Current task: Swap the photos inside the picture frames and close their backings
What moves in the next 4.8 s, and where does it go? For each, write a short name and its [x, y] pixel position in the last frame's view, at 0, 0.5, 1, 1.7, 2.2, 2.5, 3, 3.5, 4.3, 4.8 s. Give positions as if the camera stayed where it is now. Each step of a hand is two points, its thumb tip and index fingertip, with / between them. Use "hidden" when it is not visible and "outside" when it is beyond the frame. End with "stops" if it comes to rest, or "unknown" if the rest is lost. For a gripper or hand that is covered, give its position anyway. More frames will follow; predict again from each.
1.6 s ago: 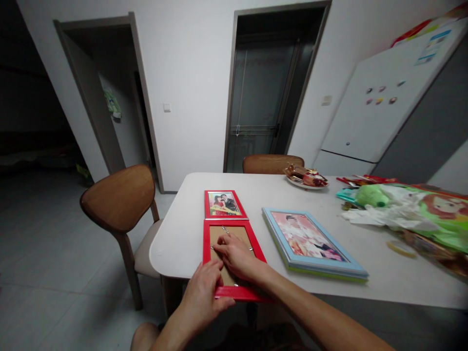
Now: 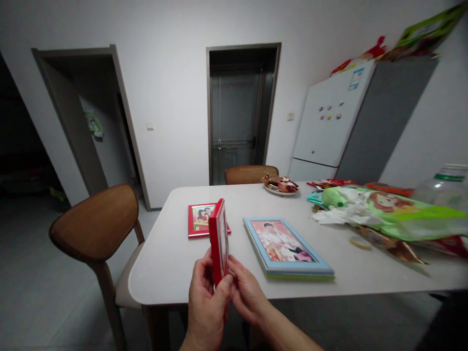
red picture frame with purple wedding photo: [219, 249] [281, 236] [282, 241] [283, 244] stops
smaller red picture frame: [205, 218] [205, 218] [205, 218] [210, 234] [217, 261] [197, 250] [199, 259] [204, 264] stops
brown backing board with metal clips: hidden hidden hidden hidden hidden [197, 252] [197, 259] [202, 263] stops
photo of couple in red dress and dark suit: [204, 217] [204, 217] [204, 217] [210, 233] [218, 259] hidden hidden hidden hidden hidden
left hand: [227, 270]/[217, 253] [262, 262]/[256, 243] [244, 266]/[237, 248] [206, 272]/[205, 251] [216, 298]/[221, 281] [190, 263]/[185, 252] [182, 291]/[170, 273] [189, 306]/[187, 280] [194, 307]/[197, 288] [195, 309]/[196, 281]
right hand: [230, 257]/[222, 251] [294, 231]/[291, 221] [285, 230]/[280, 221] [218, 265]/[206, 249] [248, 271]/[239, 260] [222, 258]/[217, 244] [210, 279]/[207, 262] [212, 285]/[204, 272] [224, 255]/[220, 259] [200, 259]/[198, 260]

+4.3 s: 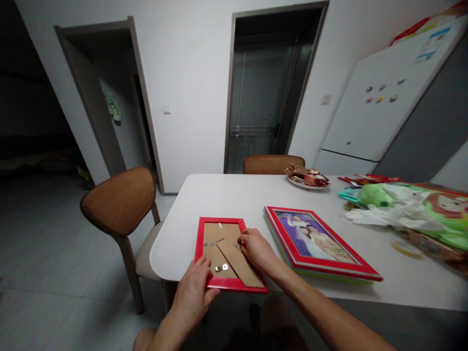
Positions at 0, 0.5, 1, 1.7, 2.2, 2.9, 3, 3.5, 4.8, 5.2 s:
smaller red picture frame: [227, 252] [225, 252] [226, 254] [230, 255] [232, 260] [233, 252] [232, 252] [233, 250] [234, 255] [234, 255]
brown backing board with metal clips: [227, 251] [225, 251] [223, 253] [228, 253] [226, 243] [178, 251] [178, 253] [171, 252] stops
photo of couple in red dress and dark suit: hidden hidden hidden hidden hidden [232, 251] [232, 251] [228, 239] [200, 252] [192, 226]
left hand: [213, 289]/[216, 272] [214, 291]/[215, 265] [216, 293]/[213, 264] [219, 293]/[221, 271] [217, 270]/[212, 248] [163, 255]/[162, 244] [167, 256]/[166, 244] [246, 267]/[251, 242] [206, 281]/[209, 255] [187, 243]/[189, 227]
right hand: [244, 244]/[239, 247] [219, 244]/[216, 245] [217, 232]/[217, 232] [224, 246]/[224, 238] [230, 244]/[225, 233] [255, 248]/[252, 234] [255, 246]/[253, 230] [247, 235]/[251, 217] [224, 250]/[224, 232] [206, 235]/[209, 221]

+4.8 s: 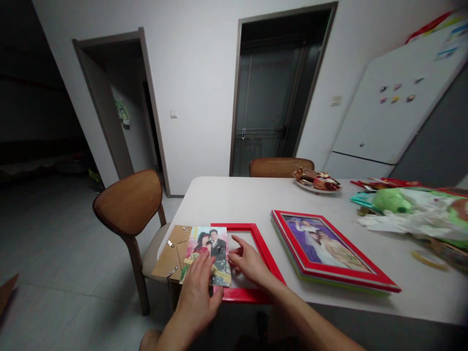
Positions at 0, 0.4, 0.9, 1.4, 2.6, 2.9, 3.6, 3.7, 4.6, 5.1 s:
smaller red picture frame: [241, 259] [241, 259] [241, 259] [241, 259] [241, 259] [241, 259] [241, 259] [241, 259] [235, 254] [232, 253]
brown backing board with metal clips: [176, 253] [176, 253] [176, 253] [176, 253] [176, 253] [184, 252] [239, 254] [240, 256] [235, 255] [232, 252]
photo of couple in red dress and dark suit: [207, 254] [199, 229] [246, 251] [243, 253] [238, 255] [243, 255] hidden hidden hidden hidden
left hand: [213, 284]/[216, 258] [195, 245]/[197, 229] [224, 260]/[218, 243] [229, 282]/[232, 259] [224, 283]/[231, 265] [166, 279]/[171, 255] [233, 284]/[232, 261] [235, 283]/[234, 262] [233, 295]/[232, 278] [231, 291]/[230, 274]
right hand: [232, 254]/[231, 235] [214, 238]/[216, 224] [258, 245]/[250, 227] [255, 242]/[247, 231] [241, 258]/[238, 250] [193, 278]/[195, 260] [264, 276]/[250, 257] [264, 275]/[251, 260] [253, 251]/[250, 253] [235, 287]/[231, 283]

